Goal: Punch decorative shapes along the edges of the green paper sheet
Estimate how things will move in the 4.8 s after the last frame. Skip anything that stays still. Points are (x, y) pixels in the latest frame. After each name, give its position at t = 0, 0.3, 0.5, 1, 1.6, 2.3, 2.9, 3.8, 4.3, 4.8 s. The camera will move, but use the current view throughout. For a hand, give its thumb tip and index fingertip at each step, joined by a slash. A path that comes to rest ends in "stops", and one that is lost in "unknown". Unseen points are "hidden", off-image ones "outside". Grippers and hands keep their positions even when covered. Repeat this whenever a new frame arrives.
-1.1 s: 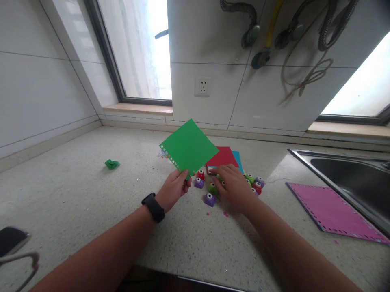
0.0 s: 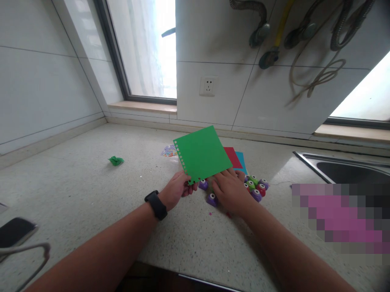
green paper sheet: (202, 153) (208, 159) (208, 159) (209, 159) (204, 153) (195, 147) (193, 147) (196, 147) (198, 148) (196, 151)
red craft punch: hidden hidden hidden hidden hidden (224, 173) (219, 177) (211, 180) stops
left hand: (192, 177)/(195, 184) (191, 178)/(195, 185) (192, 179)/(195, 186) (195, 181)/(197, 187) (197, 184)/(199, 187) (194, 176)/(194, 179) (197, 174)/(198, 182) (201, 177)/(200, 184) (202, 180)/(198, 187) (198, 174)/(198, 184)
right hand: (213, 180)/(211, 181) (211, 182)/(207, 179) (209, 182)/(205, 175) (211, 182)/(206, 172) (218, 172)/(217, 170) (220, 176)/(226, 165) (213, 184)/(217, 173) (205, 189)/(206, 177) (207, 182)/(206, 179) (210, 180)/(210, 177)

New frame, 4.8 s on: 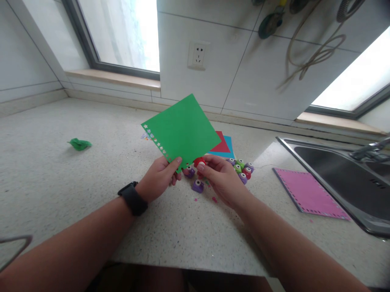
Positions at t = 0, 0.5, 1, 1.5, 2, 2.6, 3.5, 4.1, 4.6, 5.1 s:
green paper sheet: (182, 132) (187, 135) (186, 136) (186, 136) (186, 137) (185, 136) (182, 134) (191, 143) (169, 128) (178, 132)
red craft punch: (199, 163) (196, 167) (196, 167) (196, 167) (196, 167) (198, 167) (210, 182) (210, 186) stops
purple craft punch: hidden hidden hidden hidden hidden hidden hidden (237, 187) (233, 186) (226, 188)
left hand: (183, 158)/(183, 170) (186, 162)/(187, 172) (189, 164)/(191, 174) (188, 164)/(190, 176) (189, 165)/(191, 177) (190, 166)/(191, 179) (178, 158)/(183, 156) (180, 161)/(182, 166) (169, 150)/(171, 149) (176, 155)/(177, 154)
right hand: (197, 165)/(197, 162) (195, 165)/(194, 170) (195, 166)/(194, 170) (194, 166)/(193, 171) (194, 166)/(193, 170) (195, 167)/(195, 171) (205, 182)/(215, 186) (225, 161)/(217, 163) (236, 191)/(236, 161) (215, 193)/(227, 160)

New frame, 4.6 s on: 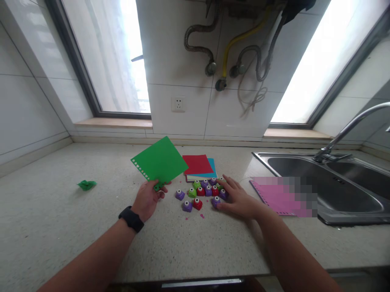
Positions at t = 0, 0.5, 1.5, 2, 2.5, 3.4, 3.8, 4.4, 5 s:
green paper sheet: (160, 161) (167, 164) (198, 180) (199, 177) (198, 178) (196, 180) (194, 183) (174, 169) (175, 170)
purple craft punch: (216, 202) (209, 204) (209, 207) (209, 207) (209, 207) (209, 207) (209, 207) (209, 207) (205, 205)
left hand: (161, 179)/(163, 178) (166, 182)/(168, 182) (177, 192)/(186, 200) (177, 191)/(182, 196) (179, 192)/(187, 202) (179, 193)/(187, 202) (186, 198)/(187, 205) (174, 186)/(173, 189) (174, 187)/(172, 191)
right hand: (218, 206)/(217, 180) (202, 210)/(209, 180) (217, 187)/(215, 187) (217, 185)/(216, 186) (217, 187)/(216, 186) (215, 187)/(214, 187) (213, 190)/(211, 189) (221, 185)/(221, 186) (203, 212)/(205, 200)

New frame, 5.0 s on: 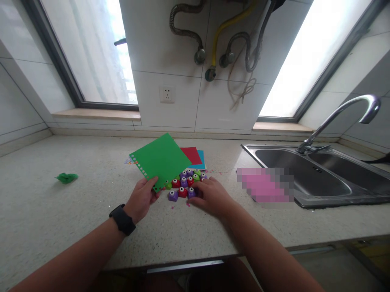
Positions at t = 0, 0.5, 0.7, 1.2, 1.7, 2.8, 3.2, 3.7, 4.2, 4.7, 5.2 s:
green paper sheet: (161, 160) (162, 160) (164, 160) (171, 163) (170, 163) (170, 163) (170, 163) (176, 169) stops
purple craft punch: (191, 193) (202, 178) (193, 183) (188, 191) (188, 192) (187, 191) (188, 191) (184, 193) stops
left hand: (160, 177)/(158, 181) (162, 177)/(163, 183) (164, 178)/(165, 184) (166, 185)/(169, 199) (166, 186)/(170, 202) (165, 186)/(169, 200) (166, 186)/(170, 201) (169, 188)/(170, 201) (172, 190)/(174, 204) stops
right hand: (189, 200)/(191, 189) (199, 183)/(201, 173) (196, 182)/(197, 179) (186, 196)/(189, 188) (186, 197)/(188, 190) (185, 197)/(189, 188) (184, 199)/(188, 189) (183, 195)/(182, 197) stops

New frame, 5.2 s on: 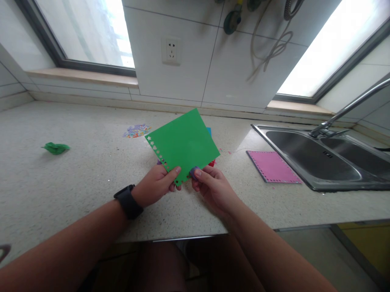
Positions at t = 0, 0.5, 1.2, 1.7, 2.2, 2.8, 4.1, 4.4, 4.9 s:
green paper sheet: (183, 145) (183, 144) (183, 144) (183, 145) (182, 143) (178, 140) (157, 129) (159, 131) (173, 135)
purple craft punch: (194, 173) (194, 173) (193, 173) (194, 173) (194, 174) (203, 170) (202, 177) stops
purple craft punch: hidden hidden hidden hidden hidden hidden (212, 156) (213, 156) (224, 149)
left hand: (182, 168)/(181, 184) (181, 168)/(180, 184) (181, 167)/(179, 186) (182, 168)/(179, 186) (183, 169)/(180, 187) (174, 159)/(181, 165) (148, 148)/(157, 140) (152, 150)/(159, 143) (165, 152)/(171, 145)
right hand: (195, 170)/(195, 176) (194, 171)/(195, 178) (194, 169)/(196, 177) (195, 170)/(196, 177) (193, 172)/(194, 177) (202, 170)/(200, 175) (226, 152)/(222, 150) (206, 163)/(207, 162) (224, 149)/(222, 149)

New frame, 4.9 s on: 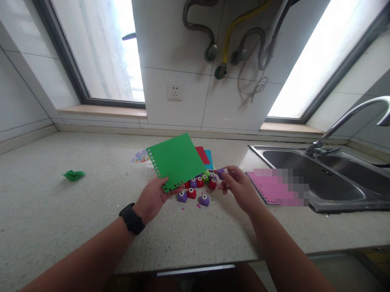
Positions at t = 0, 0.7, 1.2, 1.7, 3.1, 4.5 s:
green paper sheet: (177, 161) (172, 163) (171, 163) (173, 163) (173, 164) (184, 172)
purple craft punch: (222, 174) (220, 185) (218, 189) (216, 190) (216, 190) (203, 194)
left hand: (170, 177)/(175, 170) (179, 184)/(178, 179) (180, 186)/(178, 180) (181, 186)/(178, 180) (180, 186)/(179, 180) (188, 194)/(189, 200)
right hand: (221, 173)/(221, 173) (213, 193)/(222, 182) (211, 196)/(221, 188) (210, 196)/(218, 187) (211, 195)/(218, 187) (201, 191)/(200, 199)

